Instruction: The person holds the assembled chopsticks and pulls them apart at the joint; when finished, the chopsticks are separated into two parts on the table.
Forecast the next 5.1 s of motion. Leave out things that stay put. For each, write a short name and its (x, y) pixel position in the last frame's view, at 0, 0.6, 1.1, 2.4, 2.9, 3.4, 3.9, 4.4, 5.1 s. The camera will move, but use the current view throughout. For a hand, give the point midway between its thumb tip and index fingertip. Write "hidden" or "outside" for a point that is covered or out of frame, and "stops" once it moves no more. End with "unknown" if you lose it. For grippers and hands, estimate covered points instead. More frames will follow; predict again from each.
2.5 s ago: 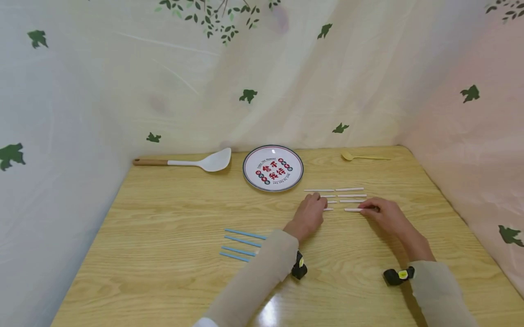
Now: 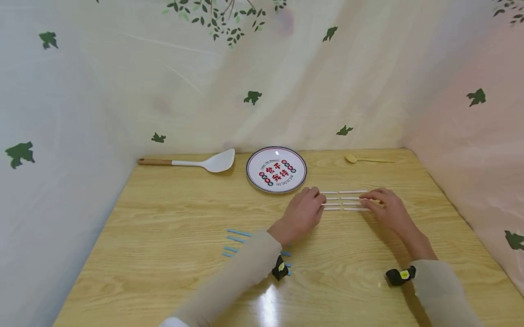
blue chopstick tip half: (242, 233) (242, 233) (242, 233) (254, 229) (260, 224) (252, 215) (253, 211) (288, 212) (329, 216)
blue chopstick handle half: (276, 242) (276, 242) (276, 242) (282, 231) (281, 225) (289, 219) (302, 217) (326, 214) (363, 214)
left hand: (322, 203) (251, 201) (238, 226) (253, 227) (266, 225) (255, 214) (256, 210) (291, 213) (324, 214)
right hand: (361, 200) (330, 206) (296, 224) (286, 232) (276, 226) (288, 220) (301, 218) (324, 215) (363, 214)

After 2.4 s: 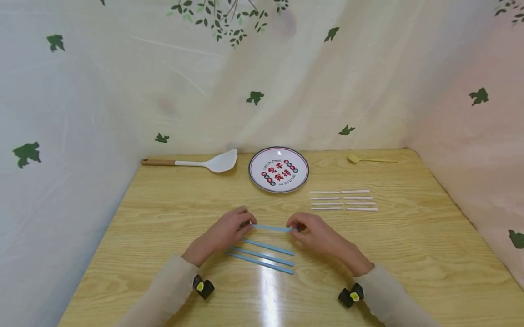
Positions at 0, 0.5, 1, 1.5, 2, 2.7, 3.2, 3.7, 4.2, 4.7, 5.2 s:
blue chopstick tip half: (256, 227) (263, 222) (255, 213) (255, 209) (290, 211) (331, 215) (338, 216) (341, 215) (342, 215) (331, 216) (331, 216)
blue chopstick handle half: (285, 230) (283, 224) (291, 218) (305, 216) (329, 213) (365, 213) stops
left hand: (256, 226) (268, 224) (257, 213) (259, 209) (293, 212) (326, 214) (332, 216) (336, 213) (336, 212) (327, 210) (264, 215)
right hand: (289, 231) (279, 225) (291, 219) (303, 217) (326, 214) (365, 214) (363, 216) (362, 216) (360, 215) (357, 211) (330, 216)

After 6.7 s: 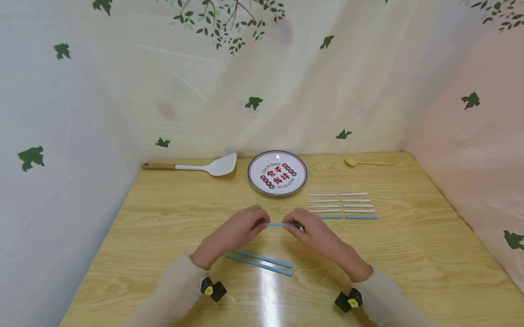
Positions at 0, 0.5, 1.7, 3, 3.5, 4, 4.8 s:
blue chopstick tip half: (264, 224) (268, 220) (227, 202) (327, 223) (337, 224) (338, 223) (326, 223)
blue chopstick handle half: (287, 225) (289, 222) (335, 210) (366, 224) stops
left hand: (268, 226) (273, 221) (235, 203) (323, 222) (331, 223) (334, 220) (308, 217)
right hand: (284, 227) (284, 224) (330, 210) (365, 225) (363, 226) (363, 225) (356, 218)

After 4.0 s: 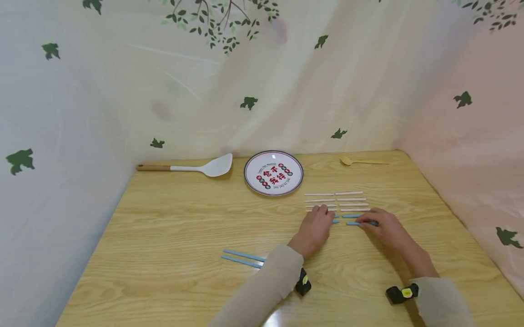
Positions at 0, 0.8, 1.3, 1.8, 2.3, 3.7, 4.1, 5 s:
blue chopstick tip half: (240, 254) (240, 254) (240, 254) (246, 256) (251, 242) hidden (243, 209) (323, 229)
blue chopstick handle half: (273, 263) (273, 263) (273, 263) (272, 263) (280, 243) (328, 213) (331, 219) (364, 233)
left hand: (330, 219) (305, 217) (246, 236) (242, 256) (251, 240) unknown
right hand: (359, 224) (352, 218) (310, 234) (280, 265) (283, 243) (322, 214) (329, 219) (364, 232)

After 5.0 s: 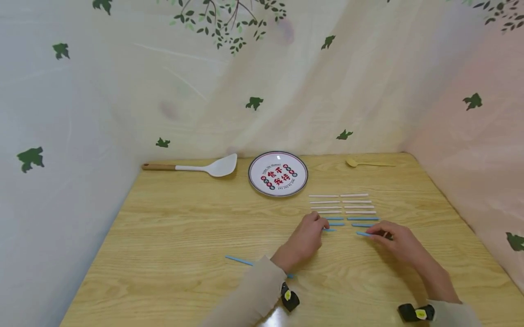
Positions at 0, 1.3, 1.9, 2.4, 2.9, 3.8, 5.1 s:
blue chopstick tip half: (327, 231) (340, 232) stops
blue chopstick tip half: (242, 261) (242, 261) (242, 261) (242, 261) (242, 261) (257, 266) (271, 239)
blue chopstick handle half: (277, 272) (277, 272) (277, 272) (277, 272) (277, 272) (282, 263) (291, 237)
left hand: (324, 230) (334, 232) (333, 227) (307, 228) (263, 249) (254, 259) (273, 236)
right hand: (369, 235) (367, 233) (366, 232) (340, 229) (298, 249) (286, 265) (287, 238)

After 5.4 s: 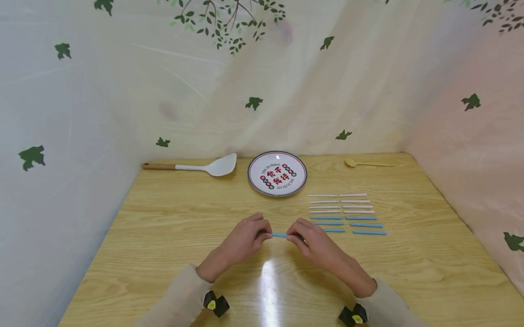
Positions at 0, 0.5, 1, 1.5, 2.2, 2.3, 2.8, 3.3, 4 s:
blue chopstick tip half: (267, 234) (268, 235) (223, 216) (276, 232) (333, 241) (336, 242) (338, 241) (340, 241) (330, 240)
blue chopstick handle half: (290, 237) (292, 238) (350, 225) (361, 235) (371, 243) stops
left hand: (273, 236) (274, 237) (228, 218) (279, 231) (326, 239) (329, 239) (333, 238) (335, 237) unknown
right hand: (288, 238) (290, 239) (339, 226) (357, 235) (371, 244) stops

